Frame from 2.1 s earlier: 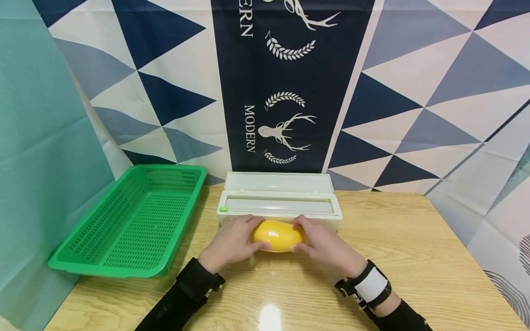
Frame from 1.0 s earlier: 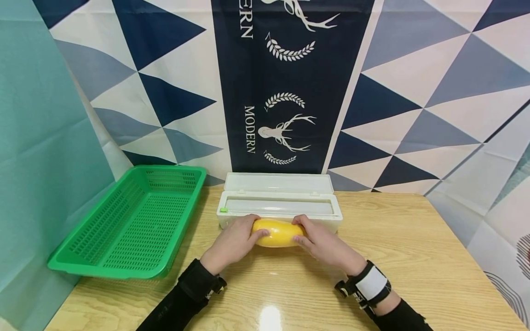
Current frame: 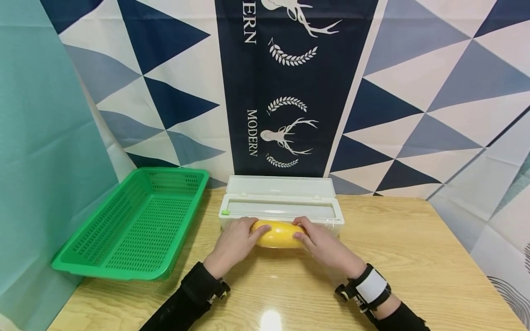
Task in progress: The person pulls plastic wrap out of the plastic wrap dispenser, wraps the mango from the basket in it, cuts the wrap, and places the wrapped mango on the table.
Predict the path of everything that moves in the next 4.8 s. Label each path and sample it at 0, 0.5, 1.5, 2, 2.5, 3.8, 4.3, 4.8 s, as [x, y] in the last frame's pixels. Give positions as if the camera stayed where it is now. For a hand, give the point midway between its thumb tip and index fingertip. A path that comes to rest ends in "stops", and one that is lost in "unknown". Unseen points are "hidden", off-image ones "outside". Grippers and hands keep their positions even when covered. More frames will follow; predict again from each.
left hand: [273, 232] [284, 236] [280, 233] [280, 231] [279, 232] stops
right hand: [300, 230] [302, 230] [298, 235] [299, 232] [298, 233] [297, 236] [295, 237] [291, 243]

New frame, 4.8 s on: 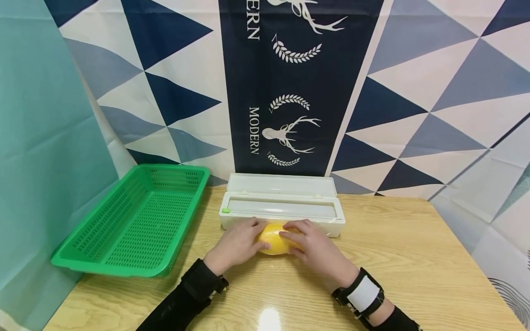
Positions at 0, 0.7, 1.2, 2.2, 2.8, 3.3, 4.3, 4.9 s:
left hand: [279, 235] [279, 230] [281, 230] [283, 243] stops

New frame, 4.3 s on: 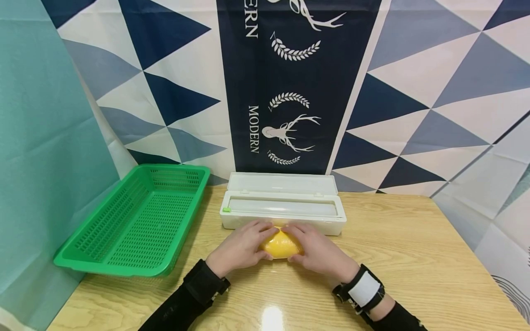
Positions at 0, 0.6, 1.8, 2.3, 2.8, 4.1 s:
left hand: [285, 243] [285, 244] [271, 218] [251, 207] [248, 214] [247, 214]

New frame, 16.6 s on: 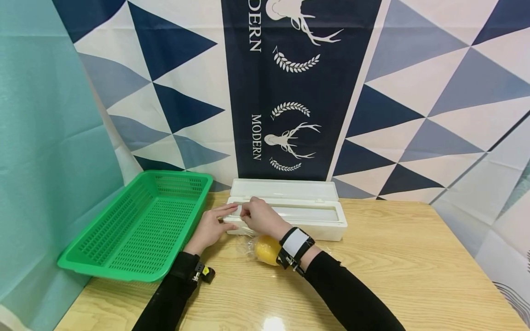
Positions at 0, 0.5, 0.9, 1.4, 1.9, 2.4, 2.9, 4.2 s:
right hand: [251, 218] [251, 218] [252, 218] [255, 220] [257, 220] [259, 220] [264, 219] [274, 220]

